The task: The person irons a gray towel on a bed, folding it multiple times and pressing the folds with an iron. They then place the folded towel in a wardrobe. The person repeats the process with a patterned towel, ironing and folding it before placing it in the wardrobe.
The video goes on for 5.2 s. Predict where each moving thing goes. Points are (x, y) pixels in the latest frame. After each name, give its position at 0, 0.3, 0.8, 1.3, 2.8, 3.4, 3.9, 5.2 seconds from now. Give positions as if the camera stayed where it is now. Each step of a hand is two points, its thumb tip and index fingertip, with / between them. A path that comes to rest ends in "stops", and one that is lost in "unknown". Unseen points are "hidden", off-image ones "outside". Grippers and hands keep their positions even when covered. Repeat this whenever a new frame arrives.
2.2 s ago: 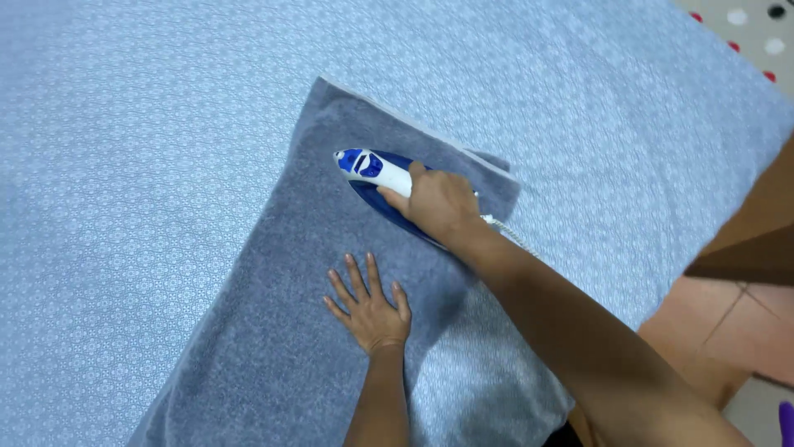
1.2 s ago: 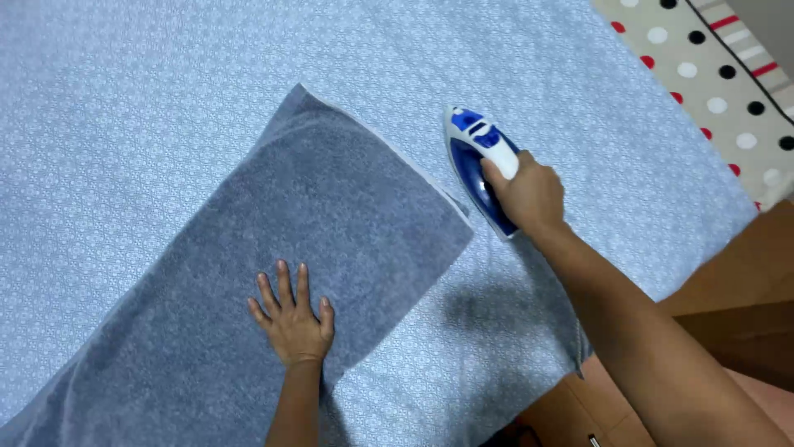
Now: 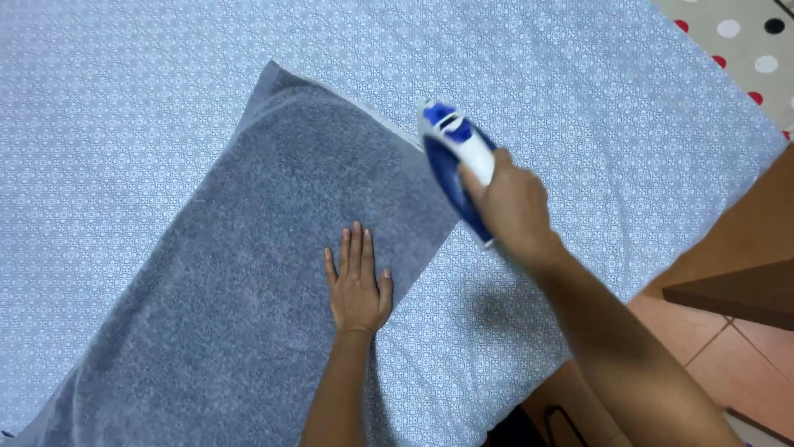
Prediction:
blue and white iron: (464, 171) (452, 209) (342, 176) (340, 214) (127, 398) outside outside (253, 428)
left hand: (383, 266)/(363, 228) (378, 267)/(356, 227) (368, 248)/(333, 209) (379, 251)/(318, 215) (51, 411)/(52, 420) outside outside (241, 436)/(208, 420)
right hand: (460, 177)/(487, 169) (435, 237)/(465, 209) (322, 168)/(354, 151) (323, 209)/(350, 183) (105, 406)/(151, 378) outside/(146, 443) outside outside/(273, 422)

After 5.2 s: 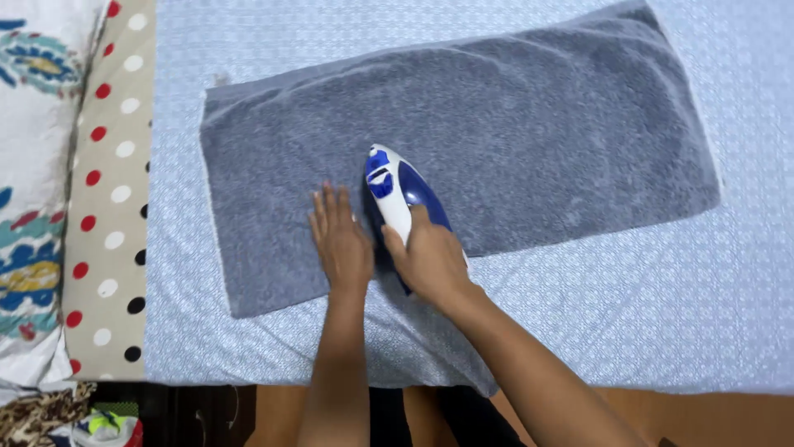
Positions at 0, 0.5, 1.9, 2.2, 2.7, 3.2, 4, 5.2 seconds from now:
blue and white iron: (407, 214) (446, 271) (662, 196) (614, 190) (466, 183) (423, 197) (301, 168) (492, 191)
gray towel: (465, 161) (465, 161) (465, 161) (465, 161) (465, 161) (452, 157) (418, 150) (442, 152)
left hand: (351, 223)/(345, 190) (381, 215)/(352, 183) (450, 195)/(432, 156) (359, 206)/(329, 175) (342, 210)/(311, 184) (265, 202)/(218, 205) (230, 203)/(236, 213) (313, 214)/(292, 183)
right hand: (388, 235)/(415, 225) (437, 294)/(451, 279) (666, 192)/(673, 209) (622, 184)/(621, 197) (465, 174)/(483, 179) (426, 189)/(439, 199) (294, 173)/(325, 176) (498, 189)/(527, 189)

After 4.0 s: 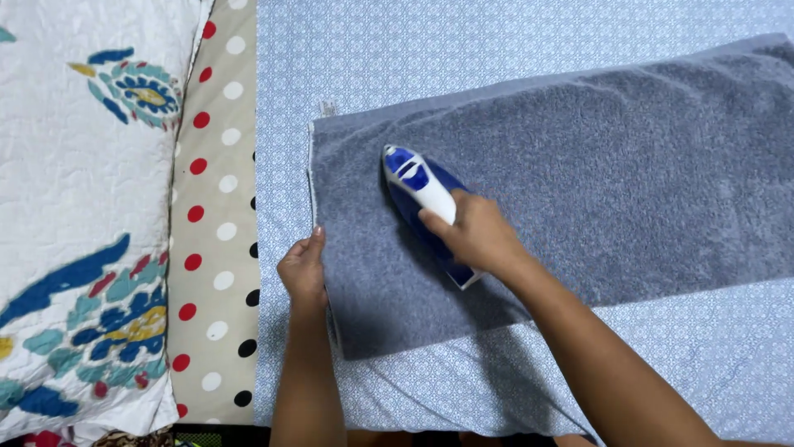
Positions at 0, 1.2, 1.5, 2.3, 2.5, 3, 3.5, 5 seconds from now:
blue and white iron: (431, 214) (651, 248) outside outside outside outside outside outside
gray towel: (564, 199) (621, 215) (621, 215) (621, 215) (621, 215) (621, 215) (621, 215) (570, 218)
left hand: (319, 233)/(323, 243) (420, 253)/(397, 219) (411, 245)/(381, 217) (559, 122)/(532, 77) (463, 143)/(422, 110) (576, 218)/(546, 183) (629, 238)/(615, 195) (540, 150)/(502, 151)
right hand: (424, 220)/(448, 219) (656, 248)/(676, 242) outside outside outside outside outside (564, 294)/(539, 294)

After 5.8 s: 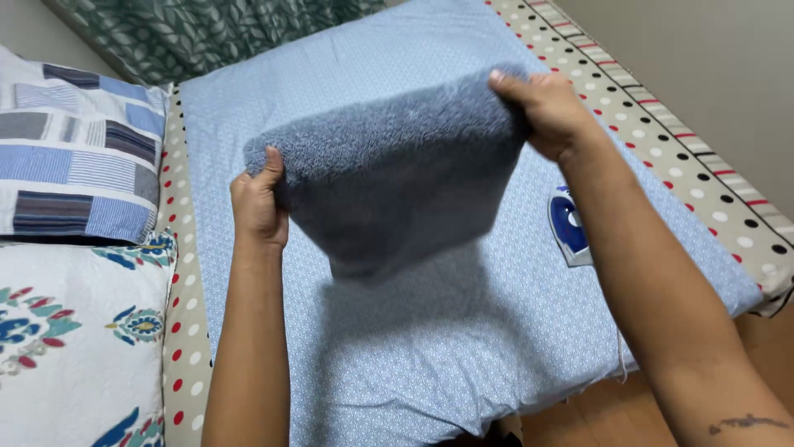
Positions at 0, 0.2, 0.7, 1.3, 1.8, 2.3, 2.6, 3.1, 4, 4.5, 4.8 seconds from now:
gray towel: (391, 174) (420, 152) (445, 326) (451, 319) (452, 327) (451, 323) (447, 323) (441, 324) (445, 325) (437, 322) (436, 322)
left hand: (278, 155)/(293, 158) (318, 217)/(321, 210) (414, 426)/(415, 420) (369, 294)/(375, 304) (368, 307)/(375, 314) (367, 291)/(369, 302) (363, 283)/(365, 296) (446, 330)/(428, 308) (389, 311)/(361, 307) (384, 311)/(360, 308) (383, 309)/(359, 307)
right hand: (496, 86)/(487, 96) (524, 120)/(513, 132) (531, 366)/(531, 369) (480, 251)/(498, 251) (484, 259)/(486, 264) (479, 246)/(479, 260) (481, 244)/(484, 257) (449, 332)/(446, 304) (487, 275)/(511, 271) (489, 282)/(510, 277) (488, 282)/(510, 279)

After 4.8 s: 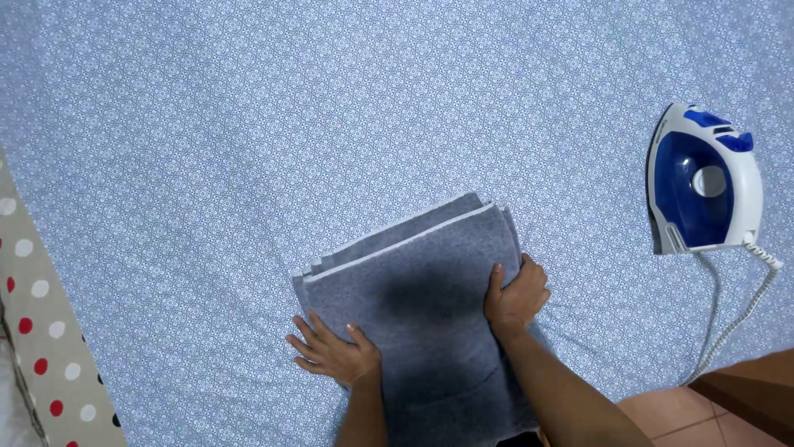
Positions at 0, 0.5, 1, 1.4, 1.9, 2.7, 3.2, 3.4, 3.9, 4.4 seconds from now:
gray towel: (424, 330) (431, 340) (446, 330) (460, 355) (456, 353) (439, 307) (440, 317) (430, 316) (428, 323) (420, 317)
left hand: (346, 320)/(308, 313) (338, 304)/(301, 310) (316, 360)/(271, 319) outside outside (359, 351)/(332, 333) (376, 410)/(371, 396) (372, 395)/(357, 392) (416, 364)/(391, 334) (400, 356)/(392, 352)
right hand: (497, 264)/(524, 255) (495, 247)/(527, 239) (574, 251)/(578, 216) (600, 407)/(617, 392) (585, 402)/(586, 388) (542, 279)/(538, 270) (558, 334)/(555, 318) (537, 329)/(544, 311) (489, 331)/(482, 295) (476, 370)/(470, 346)

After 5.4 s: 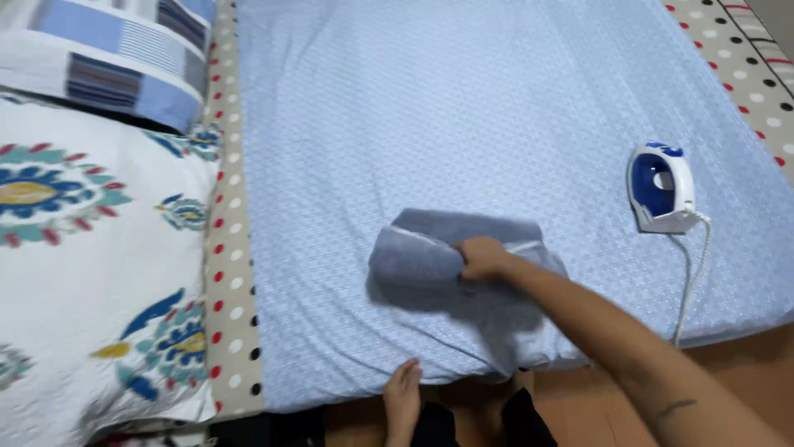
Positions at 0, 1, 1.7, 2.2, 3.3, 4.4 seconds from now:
gray towel: (459, 261) (395, 361) outside outside hidden hidden
left hand: (415, 366)/(414, 359) outside outside outside unknown
right hand: (462, 283)/(451, 250) (388, 274)/(381, 293) outside outside unknown

